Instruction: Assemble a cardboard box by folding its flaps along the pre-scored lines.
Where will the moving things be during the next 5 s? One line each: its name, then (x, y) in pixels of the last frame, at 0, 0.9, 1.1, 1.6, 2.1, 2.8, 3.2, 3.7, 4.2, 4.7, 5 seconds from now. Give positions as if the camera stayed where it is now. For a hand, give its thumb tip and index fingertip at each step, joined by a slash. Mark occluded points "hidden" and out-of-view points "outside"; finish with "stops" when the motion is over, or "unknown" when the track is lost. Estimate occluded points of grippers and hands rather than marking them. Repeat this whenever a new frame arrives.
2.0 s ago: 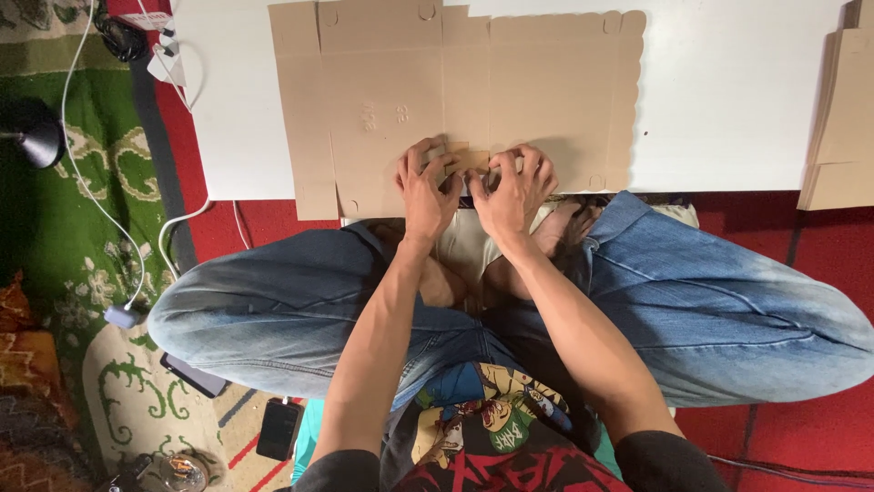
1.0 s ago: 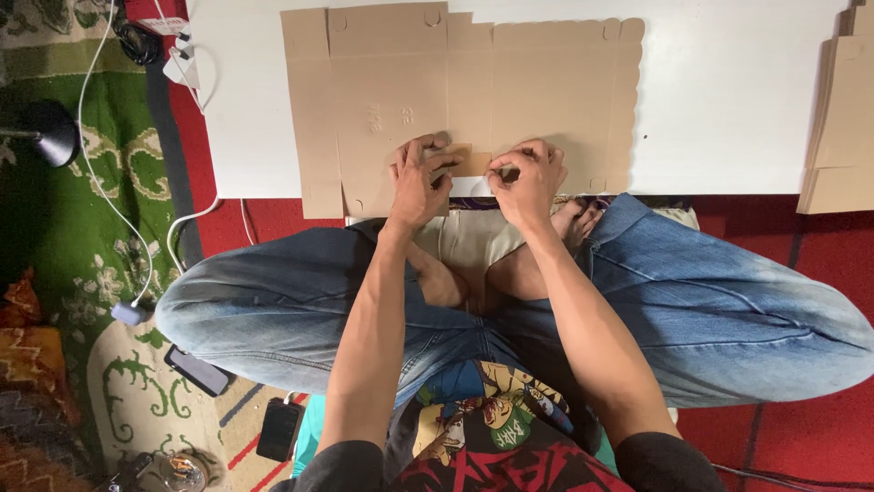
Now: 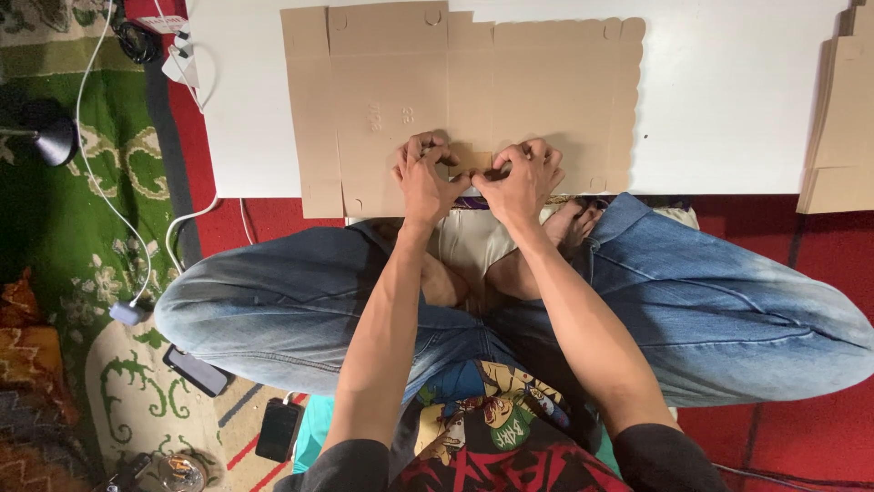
left hand: (467, 181)/(456, 168) (449, 180)/(453, 166) (449, 180)/(453, 165) (449, 181)/(453, 167) (452, 181)/(454, 166) (467, 179)/(453, 165) (467, 180)/(452, 165) (458, 179)/(452, 166) (445, 175)/(450, 160) stops

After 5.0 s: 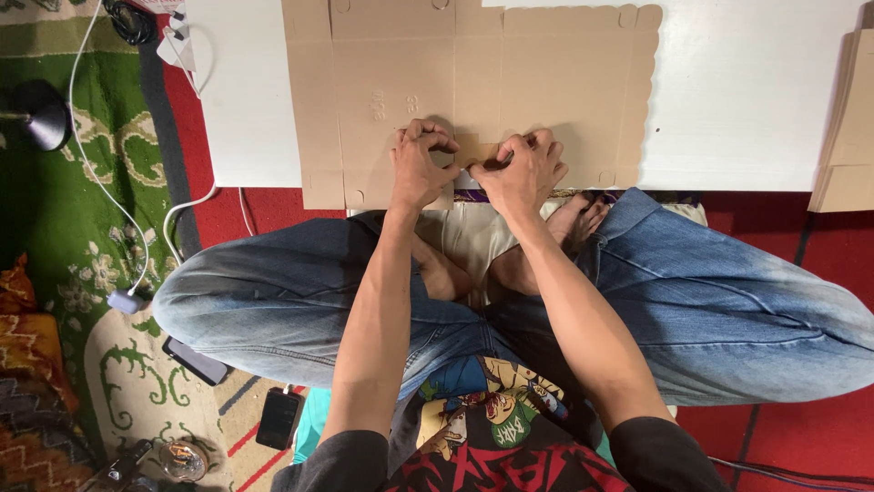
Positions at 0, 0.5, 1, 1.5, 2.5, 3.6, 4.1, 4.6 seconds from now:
left hand: (455, 169)/(456, 154) (466, 170)/(455, 156) (472, 170)/(454, 157) (470, 172)/(454, 157) (452, 170)/(451, 156) (458, 171)/(451, 158) (470, 170)/(449, 155) (472, 173)/(449, 154)
right hand: (477, 167)/(502, 165) (480, 167)/(503, 165) (487, 169)/(504, 164) (490, 170)/(504, 164) (497, 169)/(509, 162) (481, 169)/(502, 164) (489, 169)/(504, 163) (491, 168)/(505, 161)

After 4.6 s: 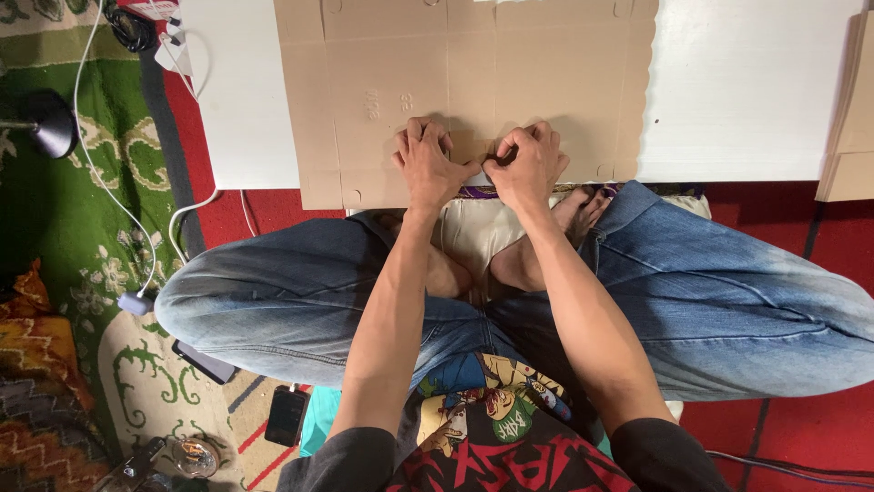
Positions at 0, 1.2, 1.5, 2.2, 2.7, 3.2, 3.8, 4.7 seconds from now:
left hand: (472, 171)/(448, 151) (445, 169)/(438, 154) (449, 169)/(440, 156) (469, 169)/(443, 153) (471, 170)/(444, 153) (457, 170)/(437, 153) (442, 165)/(431, 153) (446, 167)/(434, 153)

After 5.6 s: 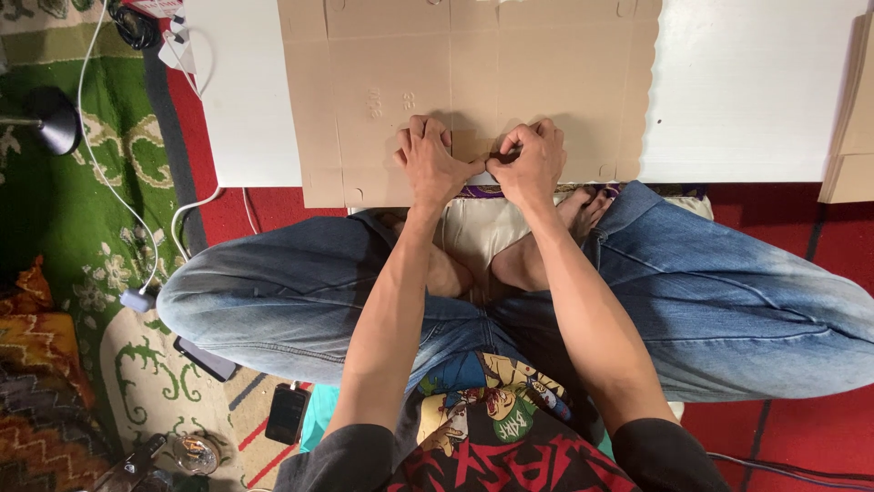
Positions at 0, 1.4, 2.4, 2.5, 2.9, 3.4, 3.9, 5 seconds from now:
left hand: (479, 171)/(449, 147) (451, 168)/(437, 152) (461, 165)/(441, 148) (464, 165)/(442, 148) (474, 169)/(445, 146) (467, 167)/(444, 147) (459, 166)/(440, 150) (452, 166)/(438, 151)
right hand: (494, 165)/(508, 156) (500, 165)/(511, 155) (488, 165)/(505, 156) (487, 163)/(504, 156) (490, 162)/(506, 154) (485, 163)/(503, 156) (473, 163)/(498, 158) (486, 164)/(503, 156)

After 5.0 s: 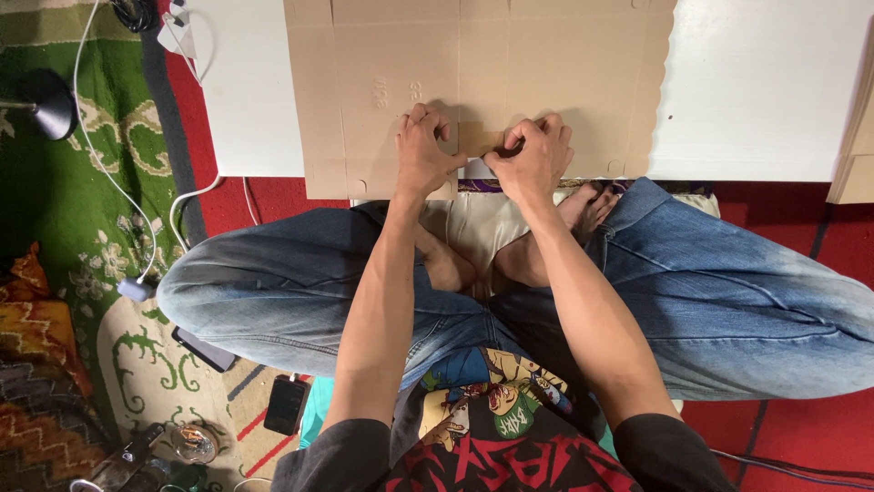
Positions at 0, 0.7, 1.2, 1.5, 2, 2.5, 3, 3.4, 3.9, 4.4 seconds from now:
left hand: (458, 160)/(445, 145) (455, 158)/(443, 144) (454, 158)/(443, 144) (454, 156)/(443, 142) (454, 156)/(444, 142) (456, 159)/(446, 145) (463, 161)/(445, 145) (475, 166)/(450, 143) (476, 164)/(449, 142) (449, 158)/(436, 142)

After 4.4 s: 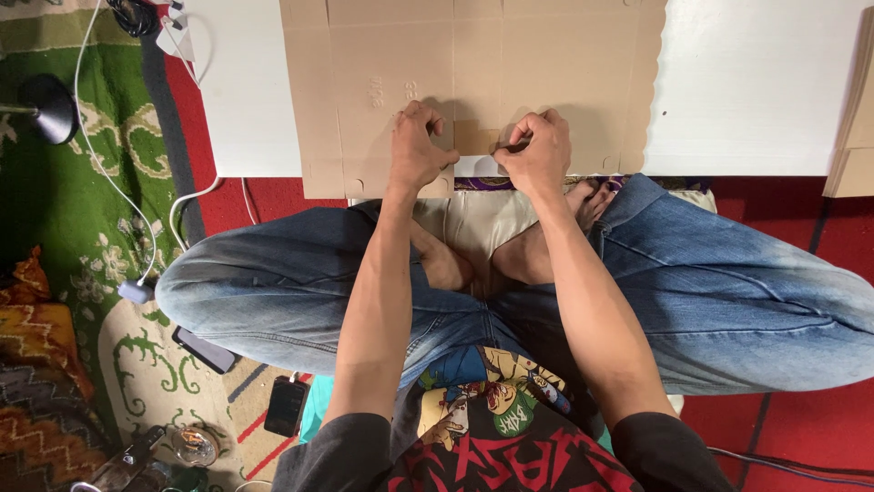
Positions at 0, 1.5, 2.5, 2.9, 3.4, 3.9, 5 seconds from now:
left hand: (449, 155)/(436, 139) (477, 161)/(449, 135) (456, 157)/(439, 140) (450, 158)/(436, 141) (450, 159)/(435, 142) (449, 160)/(435, 143) (458, 156)/(438, 140)
right hand: (502, 156)/(516, 147) (496, 156)/(513, 150) (504, 157)/(517, 149) (505, 156)/(518, 147) (500, 156)/(516, 147) (486, 157)/(505, 149) (480, 159)/(503, 149)

